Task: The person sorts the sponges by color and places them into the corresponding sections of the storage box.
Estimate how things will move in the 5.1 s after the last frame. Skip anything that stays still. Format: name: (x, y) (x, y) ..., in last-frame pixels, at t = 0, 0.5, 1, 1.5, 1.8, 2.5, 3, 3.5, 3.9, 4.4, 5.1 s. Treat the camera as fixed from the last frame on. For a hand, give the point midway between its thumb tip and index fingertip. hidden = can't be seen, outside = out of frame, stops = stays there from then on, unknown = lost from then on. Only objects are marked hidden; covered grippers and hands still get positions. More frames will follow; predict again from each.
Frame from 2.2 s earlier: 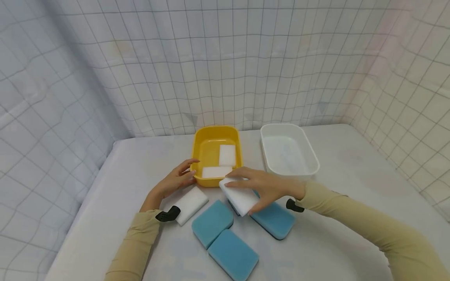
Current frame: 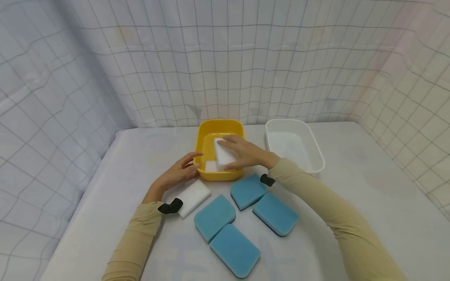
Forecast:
white sponge: (225, 154) (220, 151) (213, 149) stops
right hand: (214, 155) (208, 153) (206, 147) (220, 145) (234, 152) (234, 159) stops

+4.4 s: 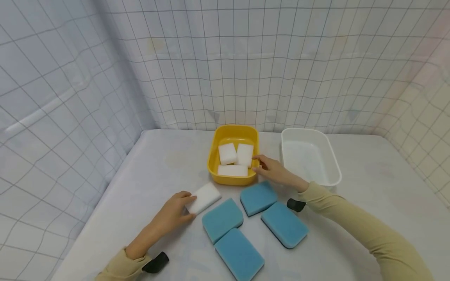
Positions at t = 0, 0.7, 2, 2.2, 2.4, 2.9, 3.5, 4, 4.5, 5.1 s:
white sponge: (202, 199) (204, 193) (233, 164) stops
left hand: (188, 205) (187, 198) (218, 166) (219, 165) (220, 163) (221, 162) (207, 177) (204, 197) (214, 214) (215, 224)
right hand: (246, 163) (245, 163) (245, 163) (245, 163) (245, 163) (246, 163) (263, 164) (310, 164) (326, 168) (320, 173)

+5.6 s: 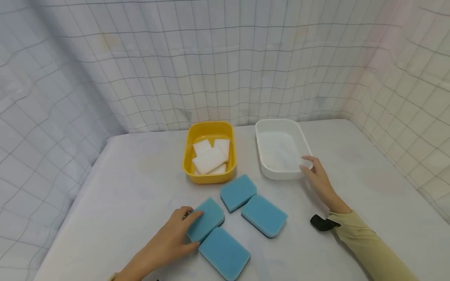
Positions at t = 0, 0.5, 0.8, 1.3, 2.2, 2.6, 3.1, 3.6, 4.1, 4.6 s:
blue scouring sponge: (204, 221) (200, 220) (201, 212) (221, 195) (236, 181) (243, 177) (246, 175) (254, 167) (263, 159) (274, 154)
left hand: (194, 227) (190, 225) (191, 216) (209, 199) (226, 185) (232, 181) (236, 179) (243, 171) (253, 161) (264, 155)

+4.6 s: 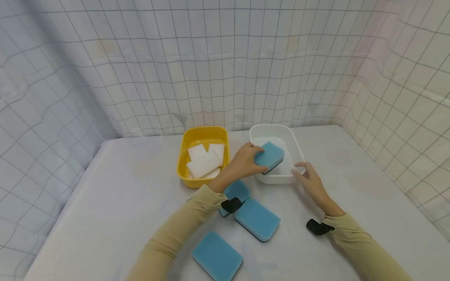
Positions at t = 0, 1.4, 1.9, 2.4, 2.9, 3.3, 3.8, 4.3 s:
left hand: (258, 159) (263, 149) (259, 151) (245, 160) (234, 174) (226, 184) (221, 194) (219, 201)

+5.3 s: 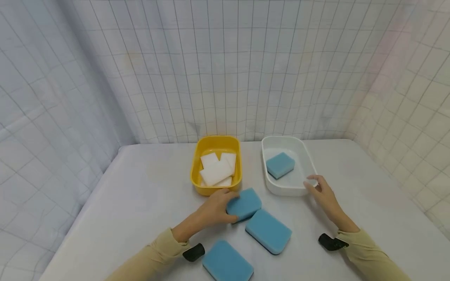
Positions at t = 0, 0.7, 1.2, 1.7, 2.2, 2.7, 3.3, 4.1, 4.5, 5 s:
blue scouring sponge: (244, 205) (245, 203) (247, 202) (252, 199) (260, 191) (274, 182) (282, 177) (288, 174) (288, 173) (285, 168)
left hand: (232, 206) (233, 206) (235, 205) (239, 200) (247, 193) (260, 182) (268, 177) (276, 172) stops

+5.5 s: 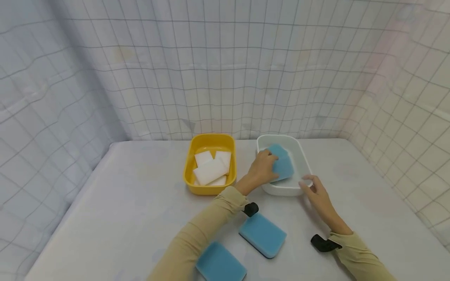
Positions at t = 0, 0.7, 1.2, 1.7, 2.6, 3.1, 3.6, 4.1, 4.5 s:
left hand: (270, 166) (270, 170) (261, 188) (245, 205) (233, 237) (220, 253) (210, 258) stops

